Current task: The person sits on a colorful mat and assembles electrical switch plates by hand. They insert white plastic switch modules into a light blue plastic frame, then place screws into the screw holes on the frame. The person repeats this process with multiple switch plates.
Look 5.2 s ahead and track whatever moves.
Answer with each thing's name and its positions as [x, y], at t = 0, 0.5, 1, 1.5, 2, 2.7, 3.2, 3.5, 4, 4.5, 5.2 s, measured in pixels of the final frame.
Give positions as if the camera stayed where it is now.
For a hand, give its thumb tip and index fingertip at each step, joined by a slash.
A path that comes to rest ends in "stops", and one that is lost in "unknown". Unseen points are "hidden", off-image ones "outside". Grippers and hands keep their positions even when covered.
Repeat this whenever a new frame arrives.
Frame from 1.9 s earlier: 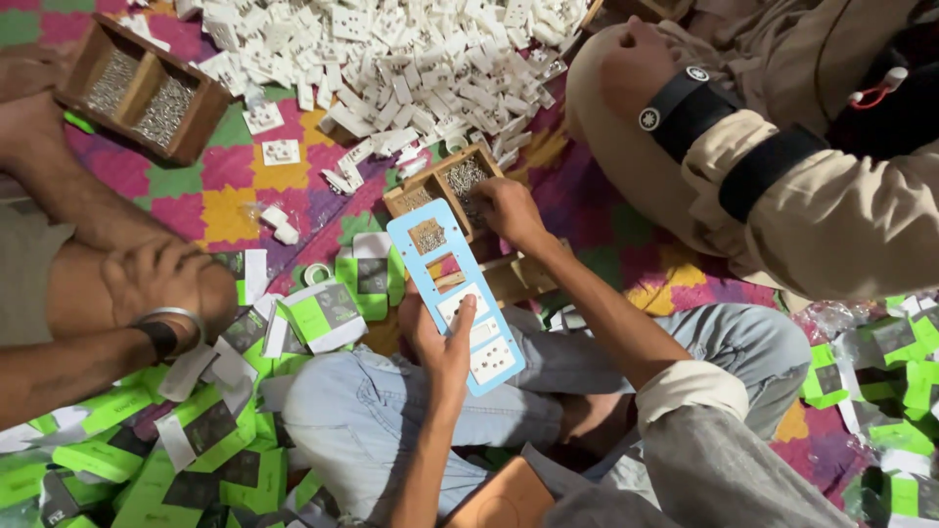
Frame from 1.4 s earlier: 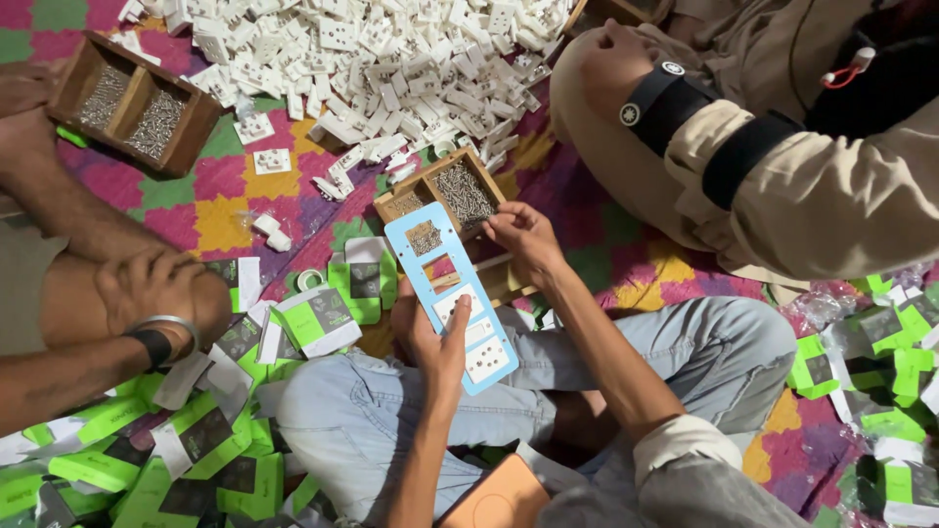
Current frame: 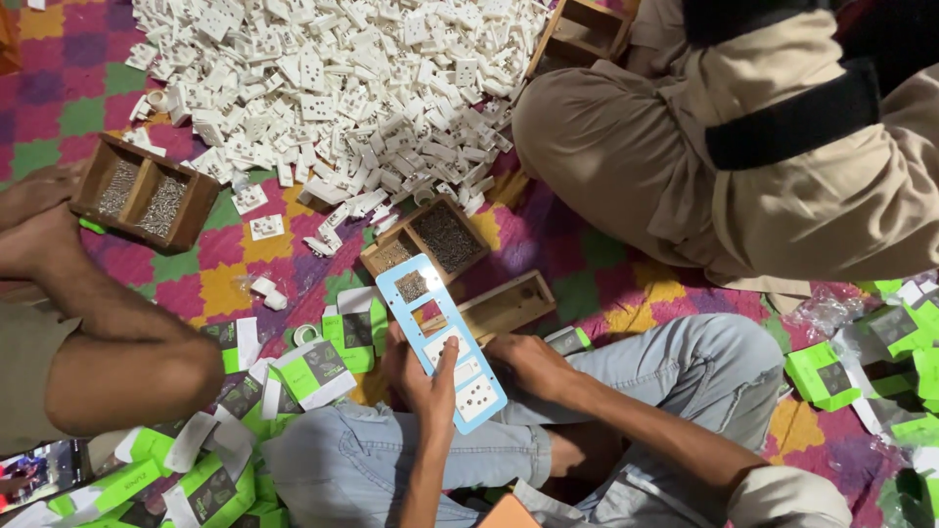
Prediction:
light blue switch plate: [442, 343] [440, 342] [440, 341] [440, 342] [439, 341] [439, 341] [427, 341] [423, 341] [430, 340] [439, 341] [457, 342]
small metal screw: hidden hidden hidden hidden hidden hidden hidden hidden [515, 361] [497, 342] [484, 355]
left hand: [454, 343]/[439, 328] [450, 340]/[433, 320] [453, 341]/[439, 324] [453, 340]/[436, 321] [451, 341]/[439, 326] [452, 342]/[440, 330] [441, 343]/[428, 334] [439, 346]/[429, 338] [448, 348]/[436, 337] [461, 353]/[439, 337] [480, 359]/[465, 343]
right hand: [511, 369]/[486, 352] [517, 378]/[490, 363] [517, 374]/[495, 360] [522, 372]/[502, 362] [524, 371]/[517, 358] [496, 368]/[524, 376] [512, 370]/[521, 378] [518, 366]/[524, 369] [516, 341]/[512, 349] [507, 344]/[506, 340] [491, 364]/[492, 358]

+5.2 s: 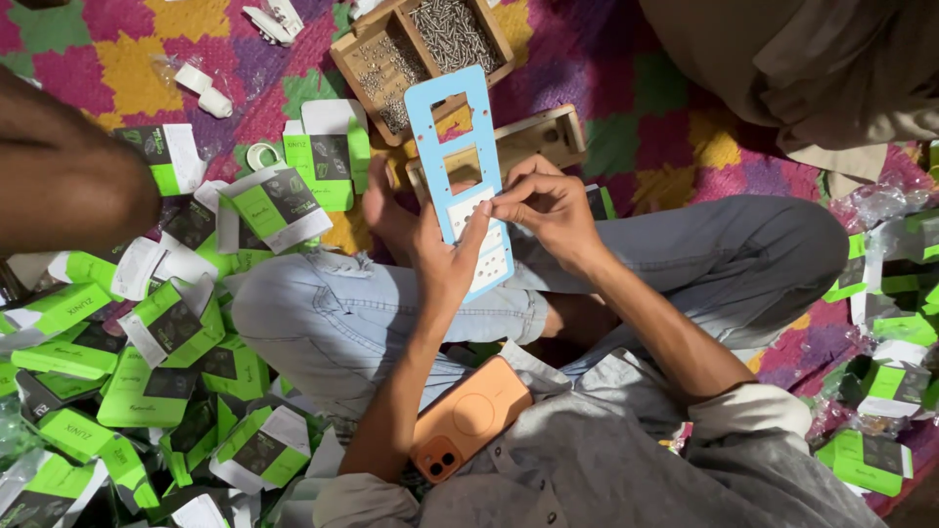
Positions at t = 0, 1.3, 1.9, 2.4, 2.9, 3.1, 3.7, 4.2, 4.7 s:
light blue switch plate: [459, 183] [511, 258] [361, 155] [371, 154] [435, 166] [463, 177] [472, 186] stops
left hand: [486, 208]/[469, 186] [515, 303]/[515, 225] [307, 198]/[411, 132] [315, 196]/[397, 129] [386, 180]/[454, 141] [418, 185]/[482, 162] [429, 196]/[490, 180] stops
right hand: [496, 214]/[498, 207] [564, 214]/[541, 223] [408, 93]/[394, 78] [404, 97]/[409, 90] [510, 129]/[512, 126] [528, 169]/[526, 155] [505, 193]/[502, 175] stops

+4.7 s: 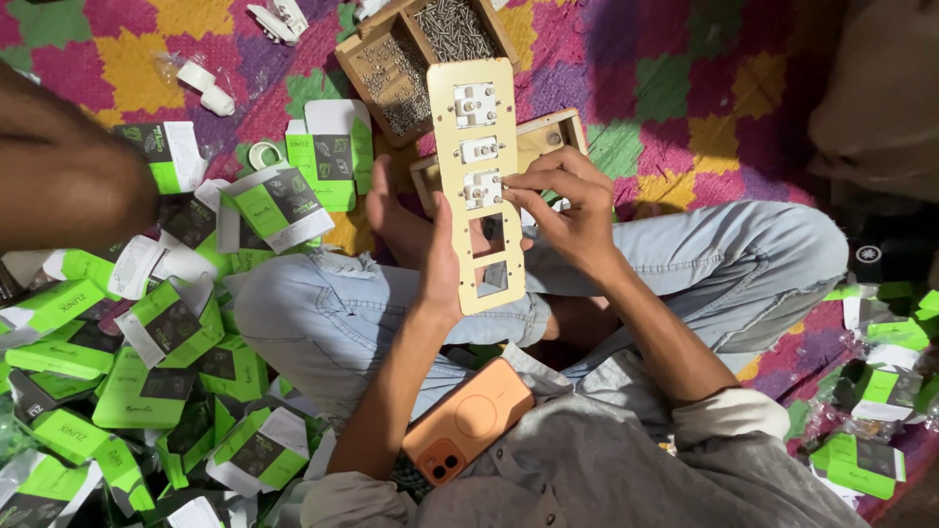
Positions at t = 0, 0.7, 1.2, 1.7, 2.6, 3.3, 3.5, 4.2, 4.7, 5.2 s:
light blue switch plate: [478, 188] [475, 185] [476, 187] [474, 186] [474, 188] [467, 187] [470, 186] [477, 186] [506, 172] [513, 170]
left hand: [434, 198]/[494, 183] [431, 194]/[495, 178] [434, 195]/[494, 181] [429, 194]/[491, 177] [431, 195]/[492, 181] [424, 194]/[486, 174] [428, 196]/[490, 179] [442, 206]/[441, 170] [500, 224]/[477, 181] [500, 225]/[484, 183]

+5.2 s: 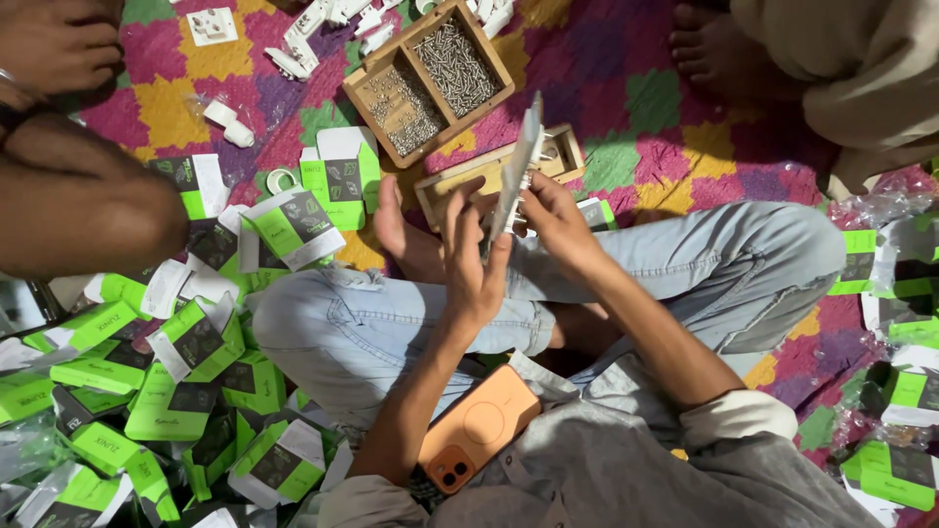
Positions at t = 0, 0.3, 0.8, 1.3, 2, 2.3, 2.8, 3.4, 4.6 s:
light blue switch plate: [514, 183] [483, 198] [463, 196] [460, 196] [460, 195] [467, 180] [478, 213] [469, 203] [411, 203]
left hand: [501, 235]/[485, 196] [453, 213]/[484, 190] [426, 208]/[461, 178] [423, 206]/[470, 177] [425, 208]/[467, 179] [464, 225]/[430, 189] [481, 223]/[473, 204] [445, 207]/[455, 184] [410, 216]/[381, 201]
right hand: [514, 190]/[505, 192] [509, 196]/[508, 189] [490, 222]/[495, 195] [490, 221]/[497, 197] [489, 226]/[495, 185] [488, 245]/[480, 192] [524, 213]/[501, 187] [560, 163]/[543, 164] outside

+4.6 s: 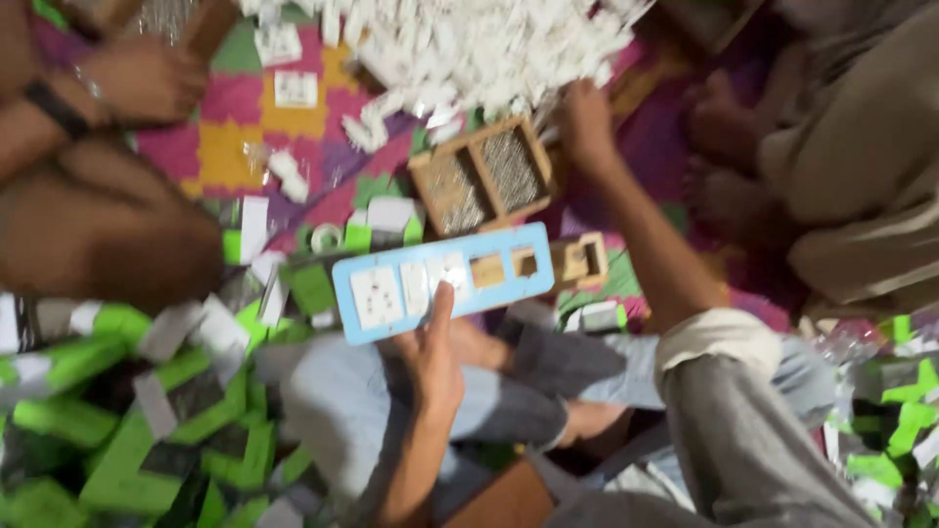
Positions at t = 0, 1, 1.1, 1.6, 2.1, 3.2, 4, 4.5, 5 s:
light blue switch plate: [443, 282] [468, 260] [470, 263] [486, 276] [467, 273] [440, 291] [446, 283] [454, 269] [459, 265]
white switch module: hidden [591, 250] [564, 270] [531, 282] [510, 287] [477, 302] [479, 288] [484, 279] [486, 274]
left hand: [442, 294]/[412, 273] [465, 275]/[450, 248] [467, 279]/[449, 253] [479, 294]/[457, 267] [477, 283]/[462, 253] [474, 310]/[449, 287] [476, 292]/[456, 267] [484, 278]/[468, 253] [487, 274]/[472, 250]
right hand: [554, 99]/[560, 82] [586, 266]/[603, 238] [567, 282]/[581, 255] [533, 295]/[543, 258] [519, 308]/[527, 255] outside [508, 190]/[504, 185] [507, 171]/[501, 163] [527, 160]/[526, 167]

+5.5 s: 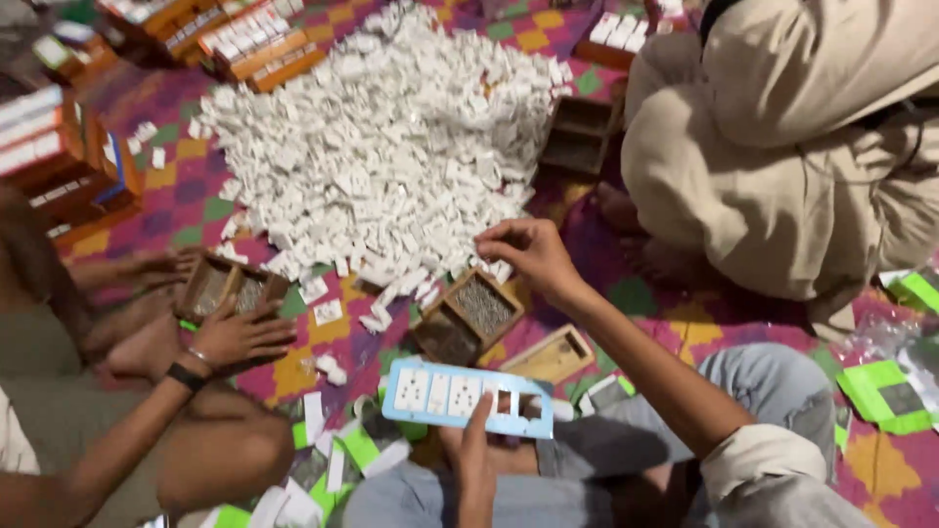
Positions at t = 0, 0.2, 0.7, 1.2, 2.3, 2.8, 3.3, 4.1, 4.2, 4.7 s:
light blue switch plate: [468, 399] [464, 405] [491, 397] [499, 397] [492, 401] [492, 411] stops
white switch module: [490, 400] [487, 406] [516, 403] [524, 407] hidden [538, 424] stops
left hand: [487, 397]/[465, 377] [486, 406]/[467, 390] [516, 396]/[506, 379] [523, 398]/[515, 383] [524, 415]/[506, 393] [532, 424]/[526, 409] [539, 430]/[533, 416] [540, 427]/[534, 413] [541, 427]/[535, 413] [534, 424]/[528, 412]
right hand: [485, 253]/[483, 249] [512, 367]/[507, 362] [532, 391]/[538, 385] [530, 387]/[533, 384] [551, 386]/[551, 387] [546, 402]/[552, 401] [542, 412]/[553, 405] [541, 414]/[534, 396] [542, 412]/[535, 396] [544, 401]/[537, 394]

